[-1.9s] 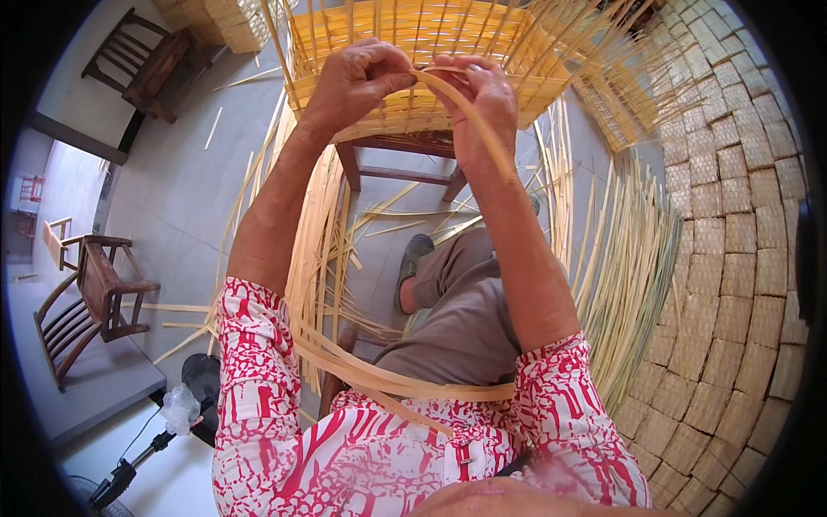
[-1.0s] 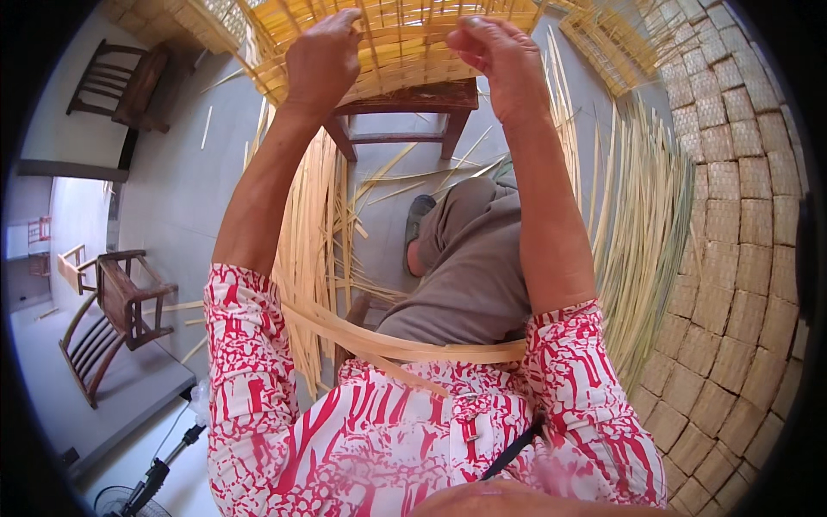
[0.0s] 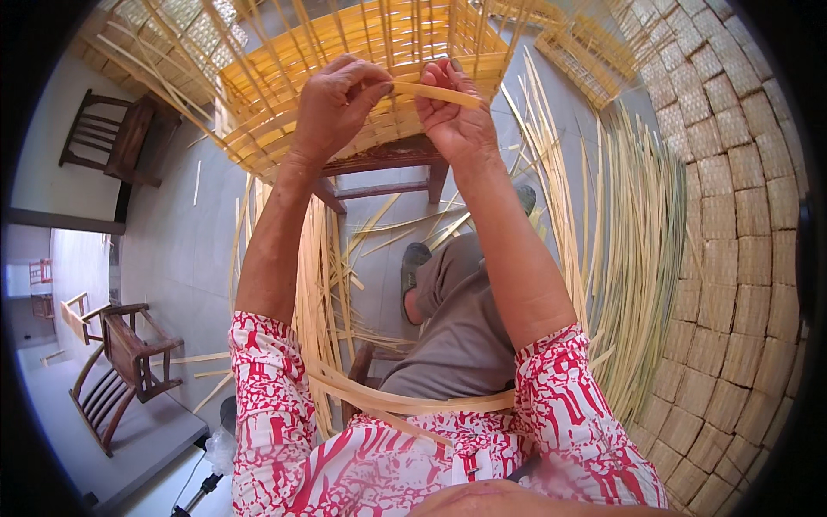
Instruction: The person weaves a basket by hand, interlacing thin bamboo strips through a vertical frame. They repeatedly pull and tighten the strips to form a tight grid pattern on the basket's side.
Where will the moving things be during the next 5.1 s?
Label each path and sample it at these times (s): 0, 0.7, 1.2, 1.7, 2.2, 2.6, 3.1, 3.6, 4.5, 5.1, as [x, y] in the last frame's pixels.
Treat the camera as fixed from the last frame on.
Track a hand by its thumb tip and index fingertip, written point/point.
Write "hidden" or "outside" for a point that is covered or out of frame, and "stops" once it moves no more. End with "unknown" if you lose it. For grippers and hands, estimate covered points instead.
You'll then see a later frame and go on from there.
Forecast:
yellow woven bamboo basket: [362, 80] [366, 77] [365, 80] [368, 92] [381, 93] [383, 104] [367, 90] [366, 101] [376, 96] [453, 100]
thin bamboo strip: [429, 92] [423, 78] [506, 88] [427, 45] [480, 57] [424, 69] [417, 74] hidden hidden hidden
left hand: [387, 85]/[384, 78] [394, 77]/[388, 73] [395, 63]/[395, 60] [402, 60]/[405, 55] [389, 63]/[393, 55] [382, 63]/[390, 60] [380, 68]/[385, 44] [242, 149]/[216, 153] [281, 190]/[273, 180] [321, 363]/[323, 350]
right hand: [451, 66]/[443, 60] [441, 55]/[436, 54] [419, 62]/[445, 55] [457, 26]/[467, 32] [497, 41]/[491, 45] [450, 64]/[457, 50] [446, 76]/[460, 52] [443, 81]/[445, 86] [460, 77]/[459, 54] [412, 109]/[407, 102]

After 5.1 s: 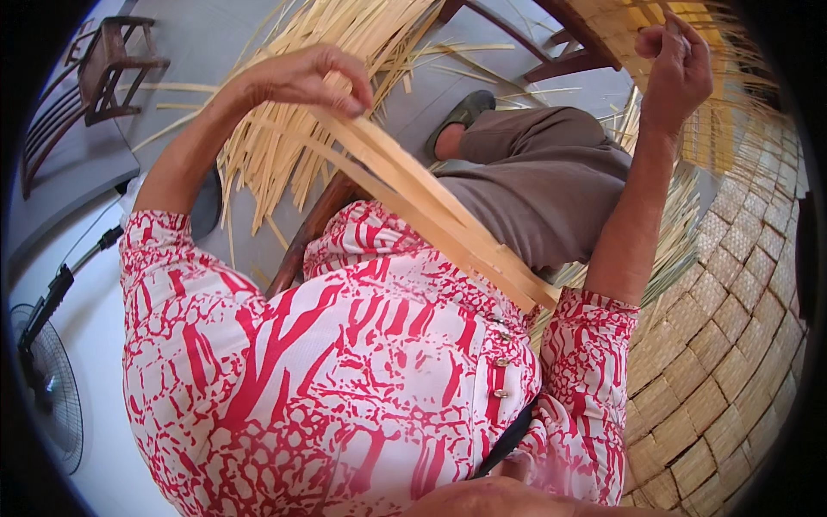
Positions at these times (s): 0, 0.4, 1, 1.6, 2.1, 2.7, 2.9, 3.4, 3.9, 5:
yellow woven bamboo basket: [659, 45] [660, 34] outside outside outside outside outside outside outside outside
long flat bamboo strip: [413, 174] [395, 166] [456, 169] [595, 37] [646, 99] outside [601, 1] [613, 1] [612, 0] [592, 49]
left hand: [357, 119]/[364, 108] [333, 145]/[340, 131] [361, 134]/[389, 111] [594, 33]/[571, 6] [651, 103]/[656, 83] unknown
right hand: [669, 26]/[665, 18] [603, 15]/[594, 5] [535, 217]/[510, 199] [694, 231]/[684, 233] [681, 172]/[670, 172] [691, 144]/[688, 143] [671, 117]/[667, 113] [663, 100]/[660, 101] [661, 96]/[659, 98] [705, 319]/[707, 309]

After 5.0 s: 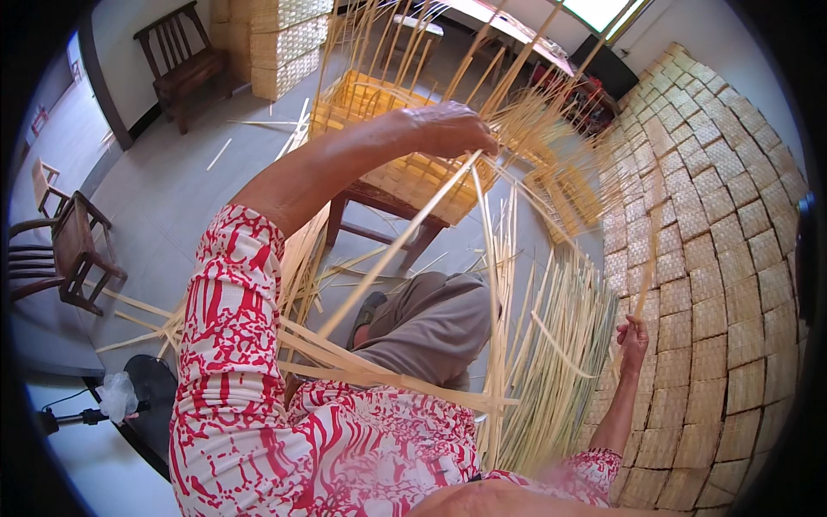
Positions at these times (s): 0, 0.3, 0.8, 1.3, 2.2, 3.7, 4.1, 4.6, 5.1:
yellow woven bamboo basket: [401, 149] [400, 144] [402, 141] [396, 144] [410, 144] [399, 156] [406, 182] [407, 195] [406, 205]
long flat bamboo strip: [413, 230] [391, 232] [391, 237] [478, 252] [430, 176] [416, 184] [428, 194] stops
thin bamboo strip: [643, 291] [670, 272] [505, 175] [519, 200] [508, 189] hidden hidden hidden hidden
left hand: [475, 153]/[490, 152] [468, 156]/[482, 154] [464, 160]/[474, 158] [460, 138]/[475, 137] [393, 132]/[406, 100] [369, 146]/[380, 121] [407, 185]/[424, 164] [429, 174]/[428, 173] [423, 188]/[418, 186]
right hand: [631, 322]/[626, 316] [659, 275]/[657, 259] [515, 179]/[511, 177] [515, 193]/[509, 183] [508, 191]/[507, 197] [499, 200]/[495, 200] [439, 196]/[440, 197] [442, 192]/[438, 193] [436, 190]/[442, 195]

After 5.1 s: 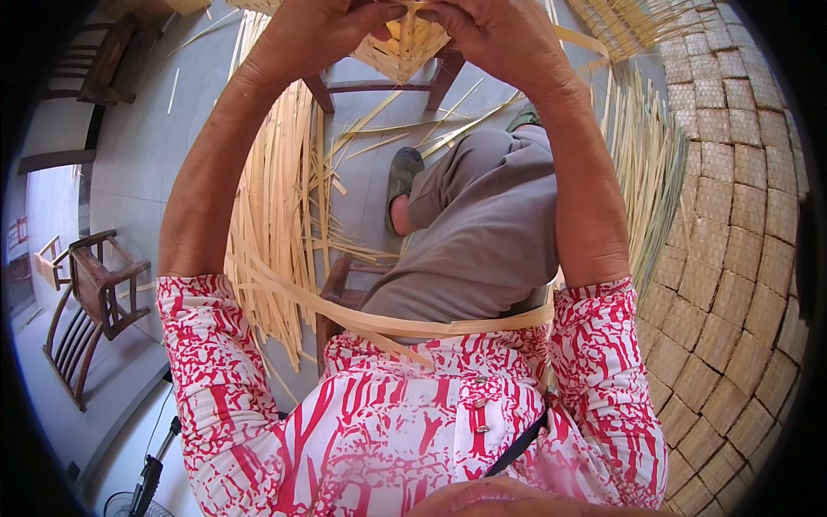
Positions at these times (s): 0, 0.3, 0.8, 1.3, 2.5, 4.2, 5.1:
yellow woven bamboo basket: [398, 39] [404, 61] [423, 69] outside outside outside outside
long flat bamboo strip: [411, 8] [403, 34] [412, 44] outside [529, 168] outside outside
thin bamboo strip: hidden hidden hidden hidden outside [524, 9] hidden
left hand: [405, 7]/[395, 7] [401, 39]/[383, 40] [417, 42]/[419, 2] outside [388, 17]/[366, 12] outside [269, 24]/[263, 23]
right hand: [430, 5]/[446, 9] [425, 23]/[452, 22] [426, 31]/[450, 25] outside outside [574, 17]/[551, 1] outside

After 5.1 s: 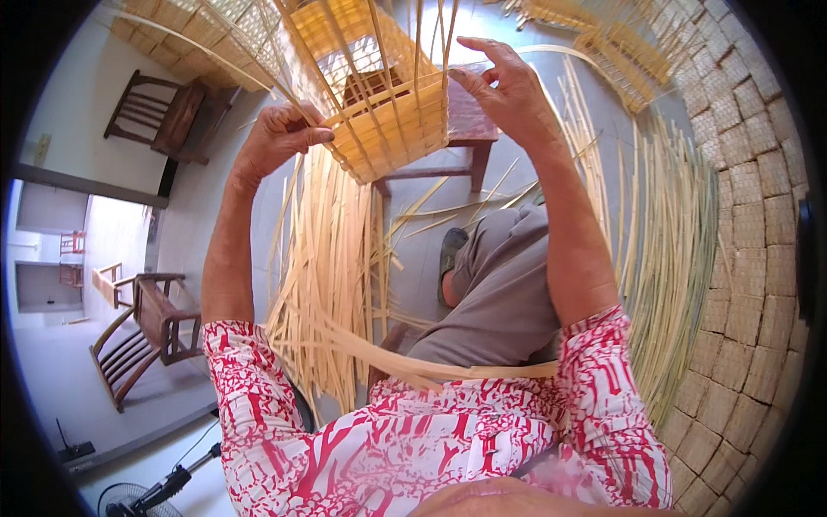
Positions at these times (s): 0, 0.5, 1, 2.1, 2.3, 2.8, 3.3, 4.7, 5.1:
yellow woven bamboo basket: [368, 90] [362, 113] [384, 121] [381, 138] [377, 147] [371, 132] [386, 67] [384, 61] [389, 66]
long flat bamboo strip: [401, 93] [376, 110] [431, 129] [398, 143] [386, 153] [374, 138] [404, 79] [411, 74] [457, 42]
left hand: [329, 134]/[325, 132] [311, 135]/[286, 103] [306, 106]/[313, 90] [388, 147]/[389, 146] [383, 157]/[382, 156] [368, 143]/[366, 121] [353, 129]/[344, 130] [360, 116]/[351, 120] [363, 123]/[355, 118]
right hand: [456, 72]/[463, 49] [452, 91]/[452, 87] [447, 128]/[442, 126] [411, 135]/[430, 126] [398, 141]/[423, 128] [386, 121]/[409, 115] [414, 102]/[407, 96] [464, 49]/[446, 57] [463, 43]/[439, 60]

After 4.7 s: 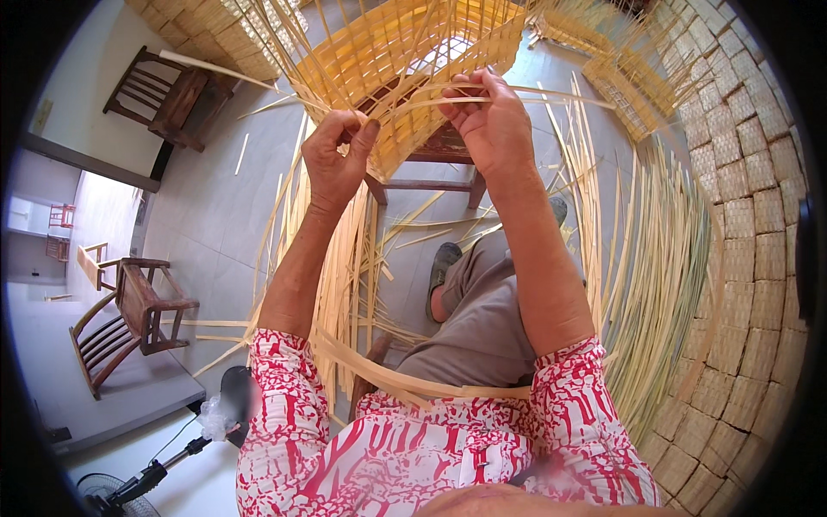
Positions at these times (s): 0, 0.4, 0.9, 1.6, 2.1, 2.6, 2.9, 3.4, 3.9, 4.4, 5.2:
yellow woven bamboo basket: [407, 71] [413, 77] [397, 85] [401, 69] [407, 66] [411, 67] [410, 64] [408, 77] [402, 84] [401, 80] [407, 79]
long flat bamboo strip: [433, 88] [485, 62] [443, 71] [493, 85] [517, 140] [508, 213] [519, 43] [509, 109] [515, 129] [529, 214] [512, 91]
thin bamboo strip: [478, 100] [489, 102] hidden hidden hidden [464, 66] [434, 76] hidden hidden hidden hidden
left hand: [375, 125]/[364, 128] [377, 133]/[369, 126] [313, 121]/[312, 119] [403, 97]/[404, 80] [408, 99]/[399, 90] [408, 87]/[400, 80] [399, 73]/[396, 71] [350, 100]/[348, 78] [424, 98]/[418, 91] [428, 105]/[424, 97] [431, 75]/[430, 70]
right hand: [489, 70]/[470, 76] [494, 65]/[464, 78] [457, 80]/[449, 88] [490, 83]/[482, 77] [450, 55]/[423, 41] [443, 55]/[434, 62] [463, 77]/[449, 72] [509, 117]/[506, 104] [526, 108]/[524, 99] [439, 85]/[458, 34] [461, 96]/[453, 84]

